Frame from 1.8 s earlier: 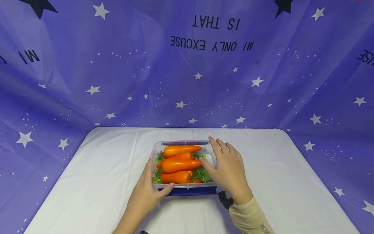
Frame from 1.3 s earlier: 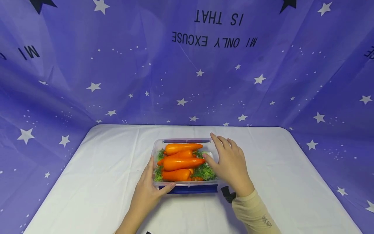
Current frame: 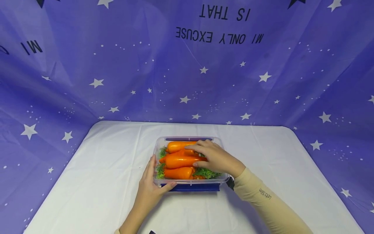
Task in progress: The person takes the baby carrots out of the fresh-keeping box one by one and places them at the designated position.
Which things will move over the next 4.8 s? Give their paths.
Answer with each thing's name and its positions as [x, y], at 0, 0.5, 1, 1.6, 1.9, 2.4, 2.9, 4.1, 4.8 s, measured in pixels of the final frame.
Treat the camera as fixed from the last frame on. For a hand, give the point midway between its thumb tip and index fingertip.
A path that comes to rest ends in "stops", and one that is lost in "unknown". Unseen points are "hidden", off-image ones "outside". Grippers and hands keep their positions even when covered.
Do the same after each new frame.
orange carrot with green top: [183, 161] [184, 161] [188, 162] [190, 161] [191, 161] [193, 161] [194, 161] [199, 150] [208, 146]
right hand: [187, 158] [187, 162] [190, 162] [193, 163] [195, 164] [193, 165] [190, 163] [195, 150] [205, 146]

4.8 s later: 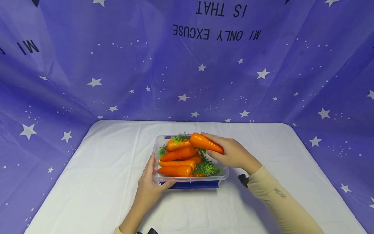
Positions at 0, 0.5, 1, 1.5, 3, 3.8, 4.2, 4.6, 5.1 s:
orange carrot with green top: [207, 144] [219, 138] [233, 136] [241, 136] [240, 142] [240, 146] [240, 148] stops
right hand: [204, 144] [216, 138] [230, 135] [239, 135] [240, 141] [240, 146] [239, 149] stops

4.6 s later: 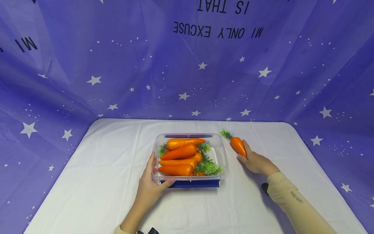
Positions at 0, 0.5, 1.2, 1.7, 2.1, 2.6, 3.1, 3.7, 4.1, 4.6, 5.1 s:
right hand: [241, 149] [241, 150] [238, 144] [226, 134] [217, 131] [205, 135] [195, 138] [190, 143] [188, 146] [185, 149] [184, 152]

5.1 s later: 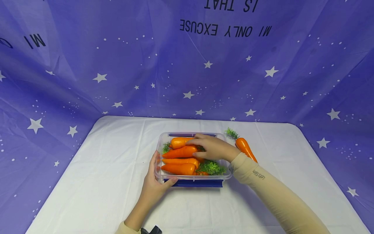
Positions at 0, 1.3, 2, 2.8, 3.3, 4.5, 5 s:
dark orange carrot with green top: [183, 153] [182, 153] [183, 154] [186, 154] [186, 155] [190, 154] [191, 154]
right hand: [188, 151] [180, 156] [179, 156] [182, 156] [182, 157] [184, 156] [185, 155]

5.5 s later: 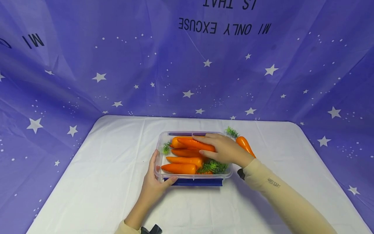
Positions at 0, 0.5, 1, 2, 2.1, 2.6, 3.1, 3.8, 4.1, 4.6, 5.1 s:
dark orange carrot with green top: [198, 144] [210, 137] [242, 134] [265, 145] [265, 145] [263, 150] [262, 151] [258, 154] stops
right hand: [195, 146] [208, 139] [240, 134] [264, 143] [264, 144] [262, 148] [261, 151] [251, 139] [235, 137] [210, 147] [194, 158]

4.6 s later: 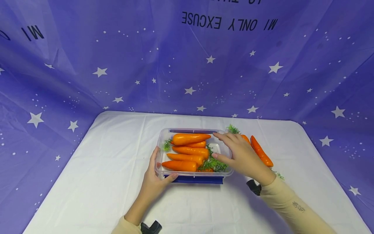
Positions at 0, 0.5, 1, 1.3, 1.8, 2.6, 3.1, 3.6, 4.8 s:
right hand: [212, 145] [195, 156] [190, 161] [188, 162] [183, 161] [189, 166] [189, 168] [189, 168] [181, 170]

